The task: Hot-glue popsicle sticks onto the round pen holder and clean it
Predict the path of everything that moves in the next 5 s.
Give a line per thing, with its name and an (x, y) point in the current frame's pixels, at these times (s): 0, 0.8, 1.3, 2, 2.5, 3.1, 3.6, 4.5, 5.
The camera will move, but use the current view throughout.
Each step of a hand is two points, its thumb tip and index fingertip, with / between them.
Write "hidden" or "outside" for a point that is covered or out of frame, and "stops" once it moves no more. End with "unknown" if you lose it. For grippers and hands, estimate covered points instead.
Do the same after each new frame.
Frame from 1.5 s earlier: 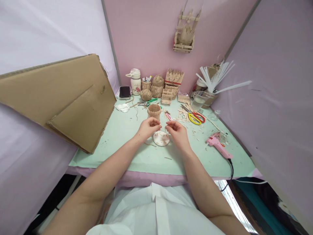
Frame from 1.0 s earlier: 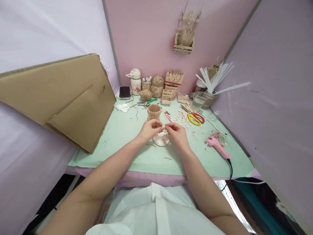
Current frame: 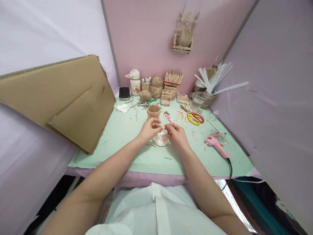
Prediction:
pink hot glue gun: (216, 144) (216, 144) (216, 144) (216, 142) (198, 134) (188, 135) stops
right hand: (167, 125)/(165, 126) (170, 125)/(169, 127) (181, 132)/(178, 134) (212, 145)/(217, 144) (199, 136)/(191, 137) (189, 137)/(181, 141) (189, 138)/(180, 143) stops

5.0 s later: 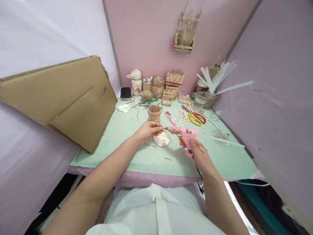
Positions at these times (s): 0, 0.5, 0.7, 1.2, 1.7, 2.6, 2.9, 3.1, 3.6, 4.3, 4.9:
pink hot glue gun: (187, 136) (187, 137) (187, 136) (194, 136) (217, 142) stops
right hand: (190, 138)/(181, 145) (189, 139)/(180, 143) (189, 139)/(180, 142) (196, 138)/(189, 141) (215, 141)/(219, 137) (172, 127)/(171, 129) (164, 126)/(164, 127) stops

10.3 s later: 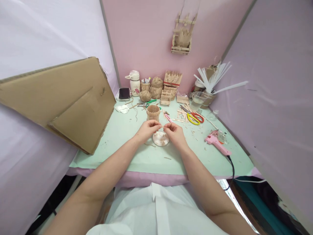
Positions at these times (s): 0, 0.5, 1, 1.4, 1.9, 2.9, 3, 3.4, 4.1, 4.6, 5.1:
pink hot glue gun: (216, 142) (216, 142) (216, 142) (216, 142) (216, 142) (216, 142) (216, 142) (215, 142) (213, 139) (204, 136) (209, 137)
small pale craft piece: (162, 126) (162, 126) (161, 127) (161, 126) (161, 126) (160, 125) (157, 122) (144, 112) (150, 114) (164, 128) (168, 132)
left hand: (163, 126)/(161, 127) (163, 125)/(162, 127) (162, 126)/(161, 128) (160, 127)/(160, 127) (160, 127)/(161, 127) (162, 126)/(159, 127) (158, 122)/(156, 123) (146, 112)/(144, 113) (150, 114)/(148, 116) (161, 132)/(163, 130) (163, 135)/(166, 134)
right hand: (164, 128)/(164, 129) (165, 129)/(164, 129) (165, 130)/(164, 130) (163, 128)/(164, 130) (167, 129)/(164, 129) (166, 126)/(164, 129) (171, 125)/(168, 128) (214, 138)/(218, 136) (210, 139)/(213, 140) (206, 138)/(194, 142) (210, 139)/(198, 147)

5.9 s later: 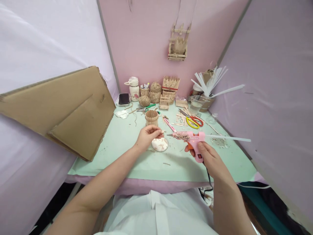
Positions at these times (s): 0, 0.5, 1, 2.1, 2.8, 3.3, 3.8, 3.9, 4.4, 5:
pink hot glue gun: (195, 140) (194, 140) (195, 139) (192, 139) (184, 138) (187, 137) stops
left hand: (163, 130)/(161, 131) (163, 131)/(161, 131) (163, 133)/(161, 131) (163, 133)/(160, 130) (165, 136)/(164, 135) (163, 134)/(162, 133) (163, 141)/(166, 143) (163, 141)/(165, 143) (162, 133)/(161, 132) (162, 131)/(159, 128)
right hand: (197, 142)/(188, 150) (196, 142)/(187, 148) (197, 141)/(188, 148) (194, 141)/(185, 147) (186, 138)/(178, 142) (189, 137)/(180, 141) stops

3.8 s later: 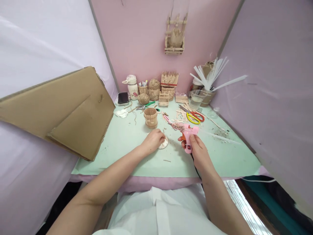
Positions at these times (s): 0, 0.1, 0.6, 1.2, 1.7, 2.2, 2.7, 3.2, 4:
left hand: (163, 139)/(166, 140) (163, 139)/(165, 140) (161, 130)/(160, 130) (160, 128)/(157, 125) (160, 129)/(159, 128) (161, 129)/(158, 129) (160, 128)/(159, 128) (159, 127)/(158, 128) (157, 127)/(157, 127)
right hand: (191, 133)/(182, 137) (191, 133)/(183, 137) (191, 133)/(184, 137) (190, 134)/(182, 137) (188, 136)/(179, 141) stops

